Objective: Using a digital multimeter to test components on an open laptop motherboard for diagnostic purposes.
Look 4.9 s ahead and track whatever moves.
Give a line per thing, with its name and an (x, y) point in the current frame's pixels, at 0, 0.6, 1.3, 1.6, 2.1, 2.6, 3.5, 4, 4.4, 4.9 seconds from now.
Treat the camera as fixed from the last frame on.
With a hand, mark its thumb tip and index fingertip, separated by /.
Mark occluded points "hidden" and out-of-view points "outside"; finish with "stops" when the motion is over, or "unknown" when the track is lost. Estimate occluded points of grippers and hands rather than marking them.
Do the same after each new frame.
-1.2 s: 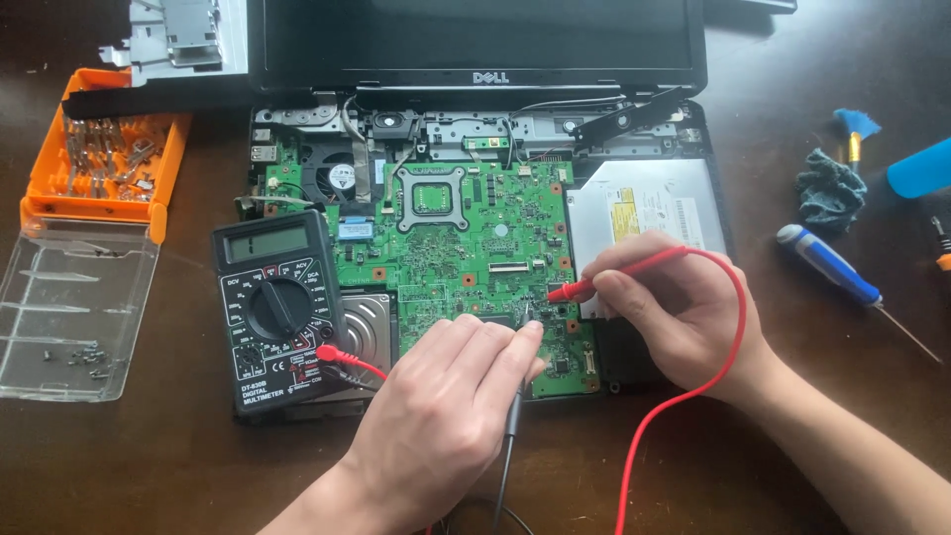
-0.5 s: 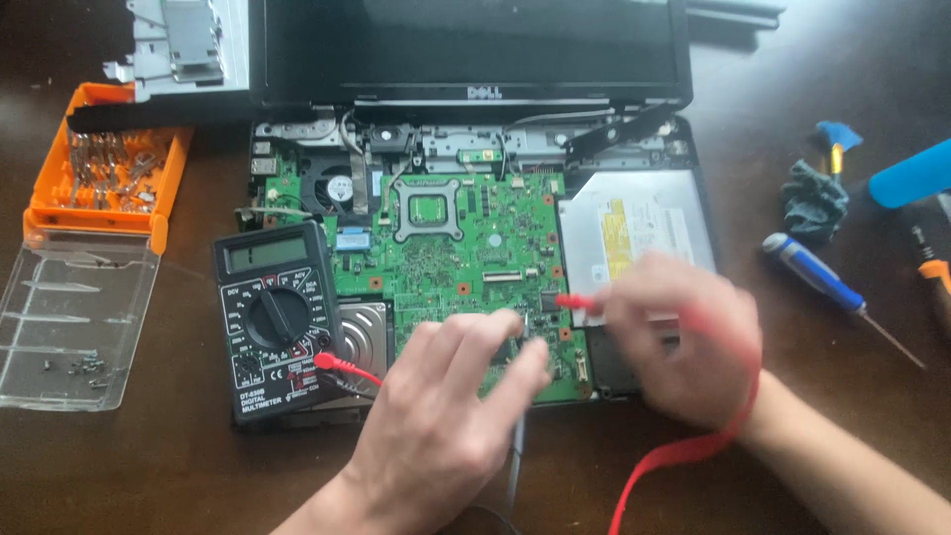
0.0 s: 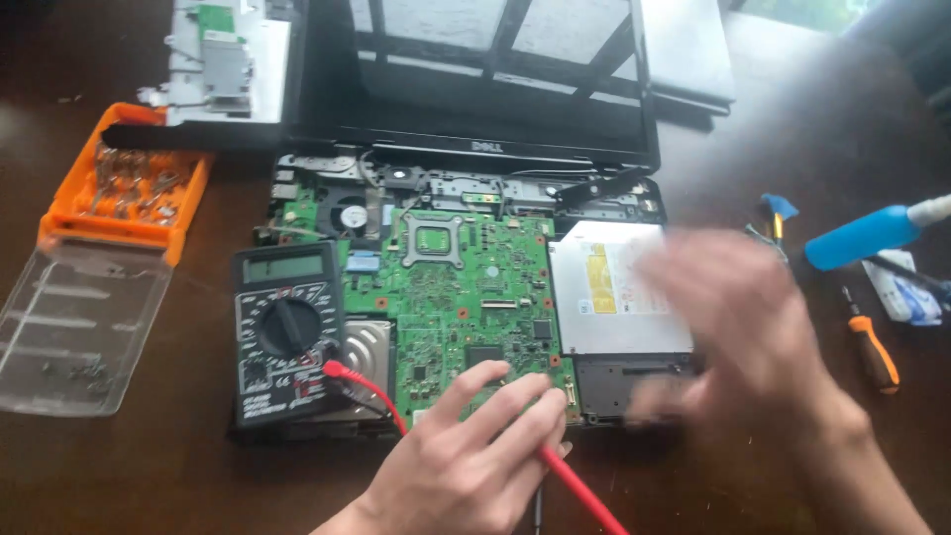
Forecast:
red multimeter probe: (562, 470) (554, 438) (553, 439) (554, 440) (556, 441) (559, 436) (556, 444) stops
right hand: (622, 420)/(644, 285) (517, 250)/(542, 155) (509, 196)/(537, 97) (495, 252)/(514, 143) (530, 280)/(540, 189) (579, 347)/(612, 258) (566, 240)/(621, 173) (546, 199)/(584, 101) (622, 247)/(623, 180) (619, 345)/(630, 239)

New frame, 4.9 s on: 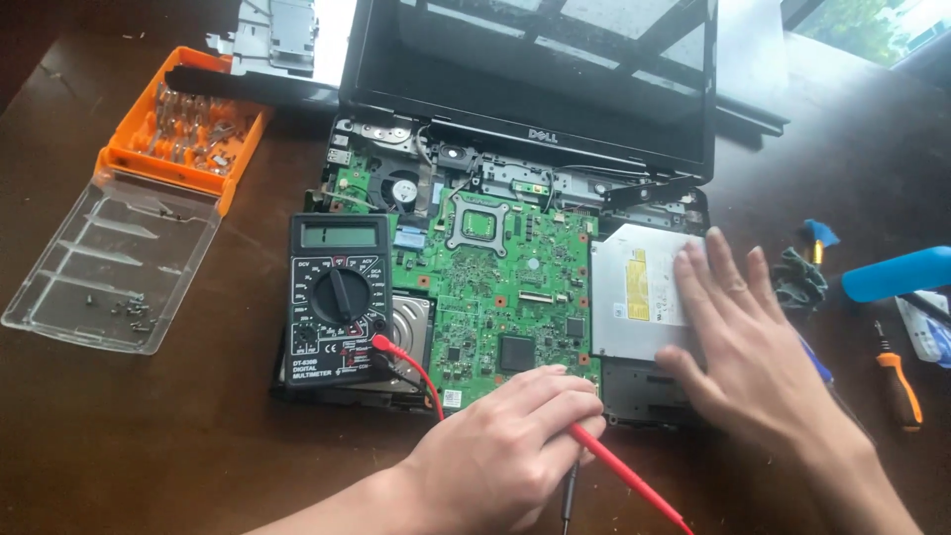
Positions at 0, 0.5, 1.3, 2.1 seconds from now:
left hand: (593, 444)/(592, 429) (593, 444)/(593, 431) (581, 443)/(587, 431) (572, 442)/(585, 427)
right hand: (656, 355)/(679, 251) (690, 390)/(672, 285) (673, 467)/(607, 350) (650, 429)/(592, 323)

